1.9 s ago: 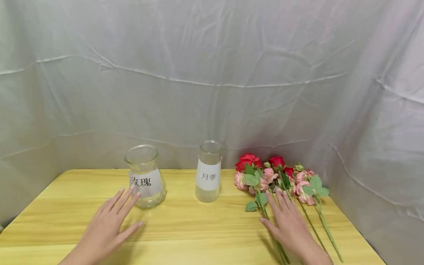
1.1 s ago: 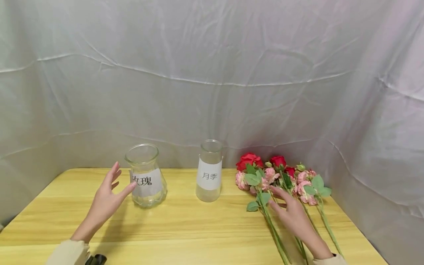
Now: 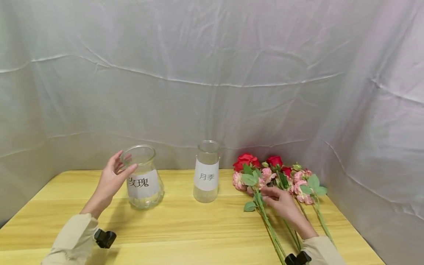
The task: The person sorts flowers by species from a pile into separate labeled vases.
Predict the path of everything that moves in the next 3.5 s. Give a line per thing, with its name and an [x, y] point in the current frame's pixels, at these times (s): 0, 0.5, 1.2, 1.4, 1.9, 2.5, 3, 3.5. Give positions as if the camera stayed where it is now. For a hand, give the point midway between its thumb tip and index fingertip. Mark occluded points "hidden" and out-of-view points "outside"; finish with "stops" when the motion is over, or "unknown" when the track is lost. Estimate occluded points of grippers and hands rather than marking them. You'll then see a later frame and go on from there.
large red rose with leaves: [257, 195] [257, 195] [256, 194] [256, 191] [257, 183] [251, 169] [251, 152] [236, 140]
right hand: [263, 194] [261, 196] [259, 198] [258, 196] [257, 186] [251, 171] [247, 157] [234, 142]

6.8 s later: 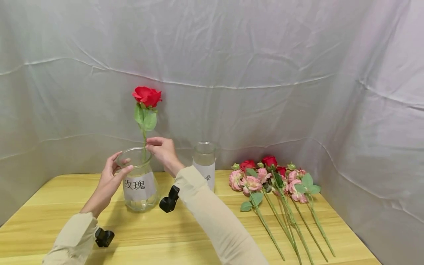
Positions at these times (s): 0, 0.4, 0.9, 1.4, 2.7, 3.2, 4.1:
right hand: [146, 144] [149, 147] [152, 152] [161, 143] [264, 146] [279, 166] [286, 194]

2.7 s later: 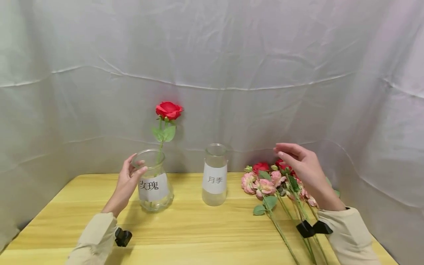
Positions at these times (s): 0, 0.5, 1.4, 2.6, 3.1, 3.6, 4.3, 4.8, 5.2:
small red rose with bare stem: [295, 197] [295, 197] [295, 197] [296, 200] [301, 195] [305, 187] [301, 175] [289, 166] [265, 158]
right hand: [277, 149] [294, 169] [302, 198] [299, 214] [299, 206] [300, 195] [292, 182] [281, 172] [257, 164]

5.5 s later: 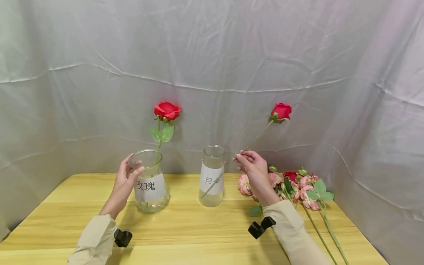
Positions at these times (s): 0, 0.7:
small red rose with bare stem: [247, 148] [231, 121]
right hand: [239, 155] [220, 130]

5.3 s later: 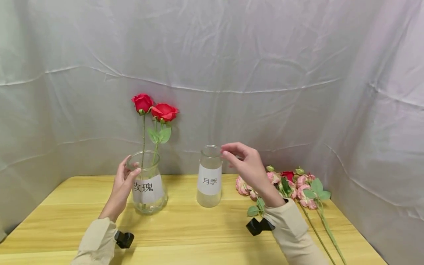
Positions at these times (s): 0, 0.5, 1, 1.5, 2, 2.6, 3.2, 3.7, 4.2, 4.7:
large red rose with leaves: [276, 204] [276, 204] [276, 204] [276, 204] [276, 204] [276, 204] [277, 203] [277, 201] [279, 196] [281, 188]
right hand: [223, 152] [250, 168] [272, 177] [282, 188] [283, 199] [281, 203] [280, 207] [280, 205] [282, 202] [279, 199]

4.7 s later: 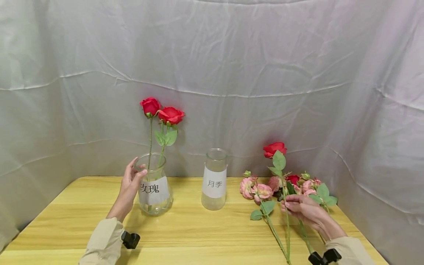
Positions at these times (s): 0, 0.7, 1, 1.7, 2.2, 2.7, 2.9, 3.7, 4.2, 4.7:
large red rose with leaves: [285, 192] [286, 184] [285, 179] [278, 173] [269, 166] [260, 158] [256, 154] [244, 134] [232, 132] [213, 123]
right hand: [284, 203] [286, 195] [283, 193] [271, 186] [260, 176] [253, 166] [250, 161] [235, 142] [222, 136] [205, 128]

